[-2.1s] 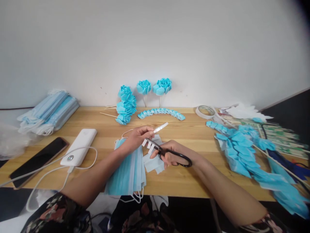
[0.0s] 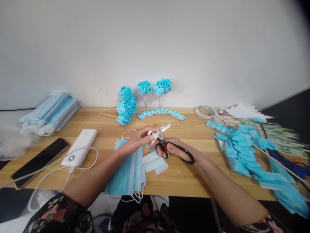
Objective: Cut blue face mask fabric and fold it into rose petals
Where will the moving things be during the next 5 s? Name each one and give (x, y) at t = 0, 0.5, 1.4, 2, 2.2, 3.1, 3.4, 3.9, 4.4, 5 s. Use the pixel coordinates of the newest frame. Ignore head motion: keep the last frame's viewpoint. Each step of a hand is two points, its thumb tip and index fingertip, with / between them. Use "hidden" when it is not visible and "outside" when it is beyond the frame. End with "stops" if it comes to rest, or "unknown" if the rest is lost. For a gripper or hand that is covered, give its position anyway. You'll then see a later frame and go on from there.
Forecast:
black-handled scissors: (170, 146) (168, 145) (170, 145) (171, 147) (175, 143) (172, 146) (173, 146) (172, 145) stops
thin, nearly empty roll of white tape: (164, 128) (165, 130) (165, 128) (154, 121) (154, 121) (157, 122) stops
left hand: (155, 136)/(156, 136) (159, 139)/(158, 136) (157, 138)/(159, 138) (149, 126)/(150, 133) (148, 125)/(150, 133) (150, 129)/(152, 136) (150, 129)/(153, 135) (149, 130)/(152, 135) (150, 132)/(152, 136) (148, 128)/(154, 130)
right hand: (168, 146)/(154, 149) (168, 142)/(161, 156) (166, 140)/(158, 150) (173, 149)/(154, 150) (175, 138)/(157, 144) (168, 142)/(157, 152) (169, 142)/(157, 151) (168, 141)/(156, 148) stops

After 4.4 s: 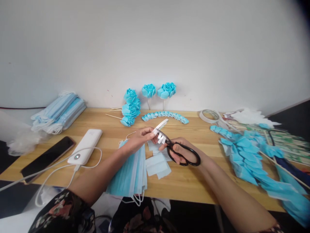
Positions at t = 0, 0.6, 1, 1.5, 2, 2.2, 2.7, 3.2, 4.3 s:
black-handled scissors: (176, 148) (175, 147) (174, 147) (172, 148) (173, 147) (172, 147) (172, 147) (172, 147) (169, 150)
thin, nearly empty roll of white tape: (161, 124) (162, 125) (160, 127) (159, 121) (154, 118) (153, 117) (153, 118) (152, 118) (154, 123)
left hand: (154, 134)/(156, 138) (152, 130)/(158, 132) (148, 125)/(159, 129) (153, 130)/(157, 130) (152, 129)/(156, 126) (151, 128)/(157, 126) (151, 129)/(157, 128) (150, 127)/(155, 126) (151, 127)/(151, 132)
right hand: (172, 145)/(159, 150) (170, 145)/(159, 149) (165, 144)/(159, 148) (173, 146)/(159, 147) (169, 144)/(158, 149) (166, 144)/(159, 149) (163, 146)/(159, 148) (162, 150)/(159, 148) (161, 157)/(159, 151)

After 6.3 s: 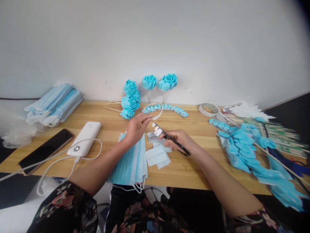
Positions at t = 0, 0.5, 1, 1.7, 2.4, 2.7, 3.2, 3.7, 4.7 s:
black-handled scissors: (171, 139) (198, 126) (199, 146) (203, 146) stops
thin, nearly empty roll of white tape: (153, 113) (155, 111) (162, 117) (180, 124) (197, 124) stops
small piece of blue mask fabric: (153, 137) (153, 137) (153, 137) (153, 137) (153, 137) (153, 137) (154, 130) (154, 130) (156, 126)
left hand: (150, 119)/(153, 119) (150, 116)/(151, 116) (154, 122)/(153, 123) (155, 123)/(156, 115) (147, 122)/(149, 123) (148, 121)/(152, 121) (159, 132)/(162, 122) (156, 129)/(160, 127) (157, 124)/(155, 126)
right hand: (162, 144)/(160, 140) (196, 128)/(191, 120) (196, 141)/(203, 150) (181, 131)/(175, 130) (164, 132)/(160, 127) (163, 131)/(160, 132) (163, 127)/(159, 127) (162, 129)/(155, 126) (162, 128)/(161, 111)

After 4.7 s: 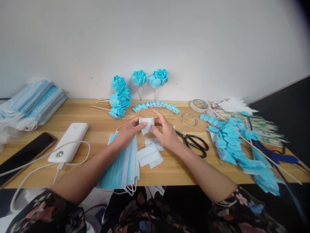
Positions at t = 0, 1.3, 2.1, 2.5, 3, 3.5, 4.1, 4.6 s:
small piece of blue mask fabric: (147, 125) (145, 121) (147, 120) (146, 120) (149, 123) (151, 118) (148, 117) (148, 127)
left hand: (148, 123)/(146, 124) (145, 119)/(147, 119) (144, 116)/(149, 117) (148, 124)/(147, 118) (148, 126)/(148, 116) (149, 124)/(147, 130) (147, 121)/(147, 127) (150, 125)/(149, 127)
right hand: (154, 126)/(151, 109) (153, 125)/(152, 126) (154, 124)/(154, 126) (155, 122)/(154, 122) (151, 127)/(150, 113) (152, 125)/(151, 115) (156, 121)/(157, 117) (154, 125)/(154, 118)

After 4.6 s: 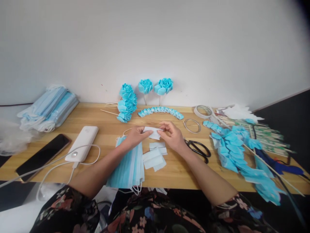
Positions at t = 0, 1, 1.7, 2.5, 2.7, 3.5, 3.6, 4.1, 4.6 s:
small piece of blue mask fabric: (153, 133) (151, 127) (152, 128) (151, 129) (152, 129) (156, 128) (155, 128) (156, 133) (160, 134)
left hand: (155, 132)/(154, 133) (152, 127)/(154, 129) (151, 126)/(155, 128) (154, 132)/(154, 125) (153, 131)/(154, 124) (155, 131)/(156, 130) (154, 131)/(152, 136) (154, 134)/(147, 140) (157, 137)/(153, 142)
right hand: (159, 131)/(158, 125) (158, 131)/(157, 132) (158, 130)/(160, 132) (157, 130)/(160, 133) (156, 134)/(157, 119) (155, 133)/(159, 134) (155, 134)/(158, 134) (155, 134)/(153, 129) (156, 131)/(157, 134)

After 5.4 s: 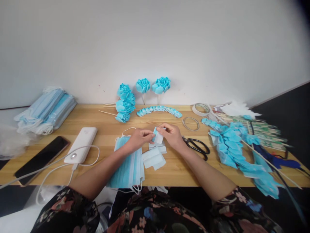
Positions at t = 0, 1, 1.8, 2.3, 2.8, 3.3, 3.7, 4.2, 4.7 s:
small piece of blue mask fabric: (158, 135) (157, 135) (152, 128) (148, 123) (148, 123) (149, 123) (150, 124) (151, 128) (147, 126)
left hand: (157, 135)/(154, 140) (157, 135)/(153, 138) (152, 130)/(150, 131) (149, 126)/(147, 128) (147, 123)/(145, 127) (149, 126)/(147, 129) (148, 125)/(148, 127) (151, 127)/(150, 130) (149, 125)/(148, 127)
right hand: (157, 128)/(157, 132) (159, 127)/(158, 130) (173, 135)/(169, 124) (152, 134)/(146, 133) (157, 129)/(153, 124) (150, 130)/(150, 117) (150, 131)/(148, 120) (150, 124)/(150, 125) (179, 111)/(174, 111)

